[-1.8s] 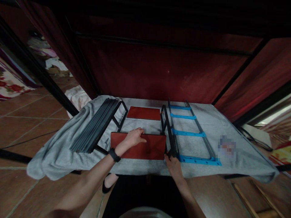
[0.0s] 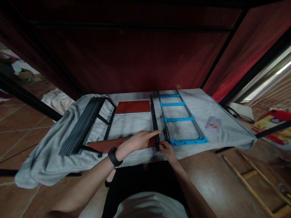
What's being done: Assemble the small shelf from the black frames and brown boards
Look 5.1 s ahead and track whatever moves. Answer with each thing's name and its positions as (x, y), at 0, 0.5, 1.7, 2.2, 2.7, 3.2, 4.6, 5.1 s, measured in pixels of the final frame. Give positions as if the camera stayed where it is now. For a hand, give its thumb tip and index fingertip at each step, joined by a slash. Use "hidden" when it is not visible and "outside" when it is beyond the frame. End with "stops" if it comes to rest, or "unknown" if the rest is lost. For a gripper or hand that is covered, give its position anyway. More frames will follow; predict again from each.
right hand: (159, 145)/(159, 146) (159, 143)/(159, 147) (159, 142)/(159, 147) (160, 142)/(159, 148) (159, 144)/(158, 146) (161, 142)/(160, 143) (98, 147)/(99, 149) unknown

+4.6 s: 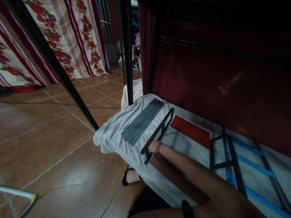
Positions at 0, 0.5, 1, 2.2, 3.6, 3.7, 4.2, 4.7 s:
brown board: hidden hidden hidden (198, 189) (190, 184) stops

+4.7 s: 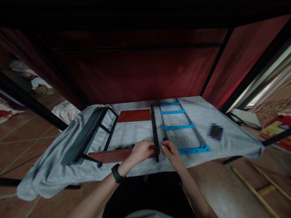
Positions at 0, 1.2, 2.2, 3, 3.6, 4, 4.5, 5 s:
brown board: (122, 155) (122, 155) (121, 155) (121, 155) (122, 155) (123, 156) (115, 159) (123, 158)
black side frame: (155, 131) (155, 131) (155, 130) (155, 131) (156, 130) (156, 128) (152, 125) (152, 125)
left hand: (153, 150)/(154, 150) (152, 150)/(155, 148) (152, 149)/(155, 148) (152, 149)/(155, 149) (152, 150)/(155, 150) (154, 151)/(155, 151) (141, 153)/(139, 148) (80, 151)/(92, 152)
right hand: (163, 145)/(161, 147) (162, 145)/(161, 148) (160, 144)/(160, 149) (161, 147)/(160, 146) (161, 146)/(160, 146) (161, 146)/(162, 147) (148, 150)/(147, 143) (133, 155)/(133, 155)

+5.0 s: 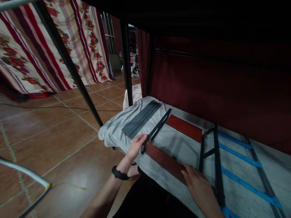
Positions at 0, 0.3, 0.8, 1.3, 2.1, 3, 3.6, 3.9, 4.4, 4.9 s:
left hand: (147, 134)/(150, 138) (150, 133)/(151, 138) (148, 136)/(150, 138) (144, 144)/(146, 144) (145, 151)/(145, 151) (147, 148)/(146, 146) (146, 149)/(146, 148) (147, 149)/(146, 149) (146, 149)/(146, 149) (146, 148)/(146, 152)
right hand: (184, 172)/(181, 171) (185, 172)/(182, 169) (185, 173)/(184, 170) (155, 151)/(153, 137) (151, 147)/(147, 141) stops

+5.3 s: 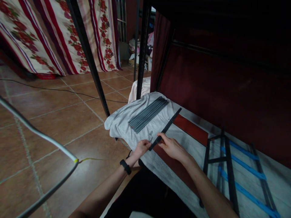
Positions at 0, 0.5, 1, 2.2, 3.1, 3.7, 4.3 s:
brown board: (179, 170) (179, 169) (178, 170) (177, 169) (176, 169) (173, 166) (169, 165)
black side frame: (166, 128) (166, 128) (166, 128) (165, 128) (164, 128) (162, 127) (161, 126)
left hand: (152, 145)/(150, 147) (153, 144)/(150, 147) (151, 145)/(151, 147) (148, 140)/(149, 142) (152, 136)/(150, 137) (150, 138)/(151, 139) (149, 137)/(151, 139)

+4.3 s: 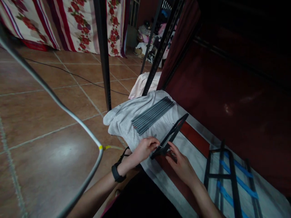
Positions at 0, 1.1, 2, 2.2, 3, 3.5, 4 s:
brown board: (180, 183) (184, 183) (197, 194) (197, 195) (197, 191) (200, 194) (196, 191)
black side frame: (171, 134) (173, 135) (178, 138) (179, 139) (184, 139) stops
left hand: (157, 145)/(160, 148) (166, 148)/(165, 150) (170, 150)/(165, 149) stops
right hand: (169, 157)/(168, 143) (169, 156)/(168, 157) (169, 154)/(166, 153) (169, 155)/(166, 152) (187, 187)/(183, 170) outside outside

